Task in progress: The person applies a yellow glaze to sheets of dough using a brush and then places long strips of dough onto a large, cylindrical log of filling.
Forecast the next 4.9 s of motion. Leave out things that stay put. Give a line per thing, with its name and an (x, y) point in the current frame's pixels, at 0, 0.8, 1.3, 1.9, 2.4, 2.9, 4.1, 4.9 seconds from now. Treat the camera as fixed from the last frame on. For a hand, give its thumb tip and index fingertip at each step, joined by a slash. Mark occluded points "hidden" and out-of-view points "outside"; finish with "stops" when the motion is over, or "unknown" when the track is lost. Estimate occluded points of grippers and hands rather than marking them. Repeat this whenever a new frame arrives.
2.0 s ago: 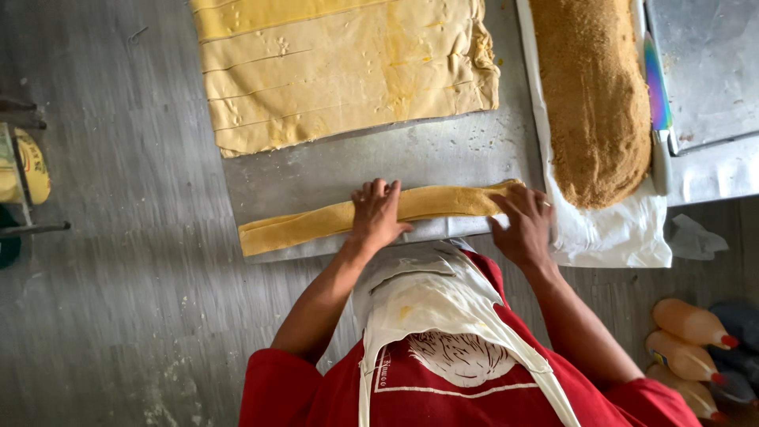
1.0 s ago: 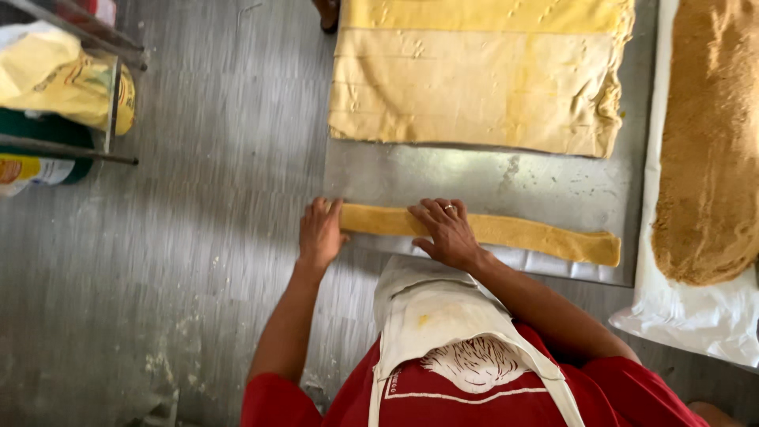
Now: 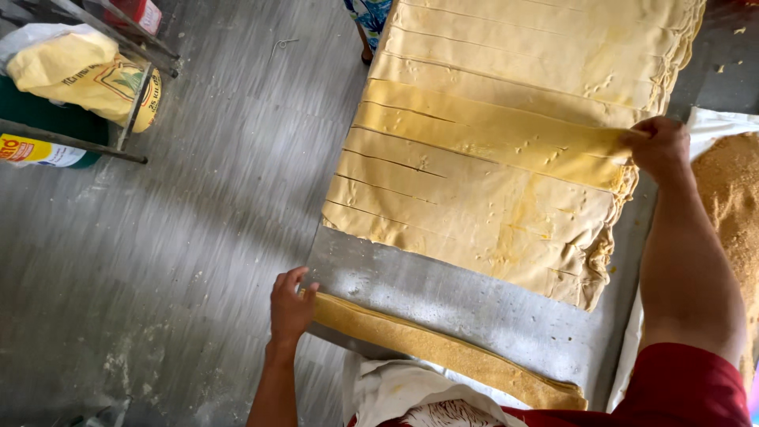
long yellow dough strip: (503, 122) (436, 195) (578, 280) (689, 297) (674, 275) (700, 314) (425, 341) (413, 351)
left hand: (316, 285)/(305, 268) (403, 123)/(413, 107) (553, 144)/(572, 137) (696, 245)/(758, 217) (739, 186)/(739, 187) (711, 224)/(705, 223) (421, 334)/(413, 316) (329, 323)/(327, 309)
right hand: (623, 137)/(634, 132) (477, 234)/(477, 227) outside outside (665, 413)/(675, 412) outside/(734, 422) outside (472, 409)/(481, 378)

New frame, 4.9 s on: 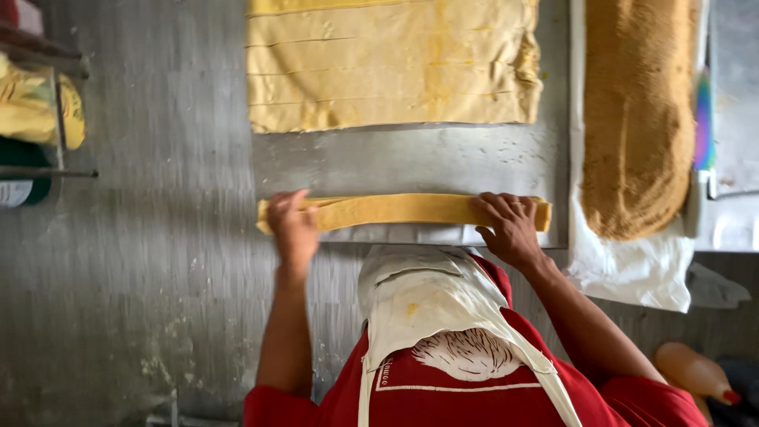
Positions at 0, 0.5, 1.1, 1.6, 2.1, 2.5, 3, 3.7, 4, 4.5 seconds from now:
long yellow dough strip: (345, 1) (345, 1) (345, 1) outside (398, 7) outside (406, 92) (610, 48) (594, 58) (601, 67)
left hand: (317, 207)/(309, 194) (282, 234)/(267, 230) (267, 208)/(259, 199) (260, 205)/(246, 197) (253, 177)/(248, 171) (277, 48)/(278, 44) outside outside outside outside
right hand: (474, 231)/(471, 199) (350, 244)/(330, 211) (354, 211)/(350, 176) outside outside outside (450, 31)/(444, 11) (652, 190)/(651, 167) (631, 172)/(640, 167) (657, 149)/(659, 152)

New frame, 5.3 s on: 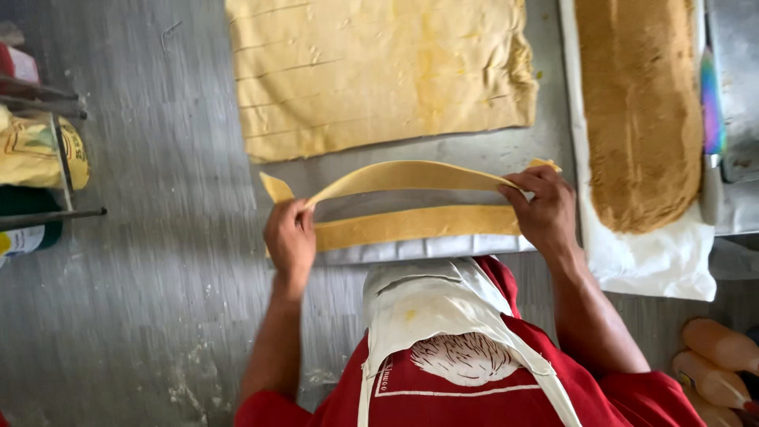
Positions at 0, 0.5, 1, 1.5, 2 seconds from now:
long yellow dough strip: (409, 174) (424, 210) (406, 209) (391, 216) (395, 228)
left hand: (313, 209)/(310, 202) (392, 220)/(383, 200) (413, 213)/(403, 188) (268, 207)/(261, 199) (294, 260)/(273, 222)
right hand: (506, 191)/(510, 179) (534, 236)/(535, 224) (521, 231)/(524, 208) (352, 246)/(336, 211) (359, 250)/(333, 216)

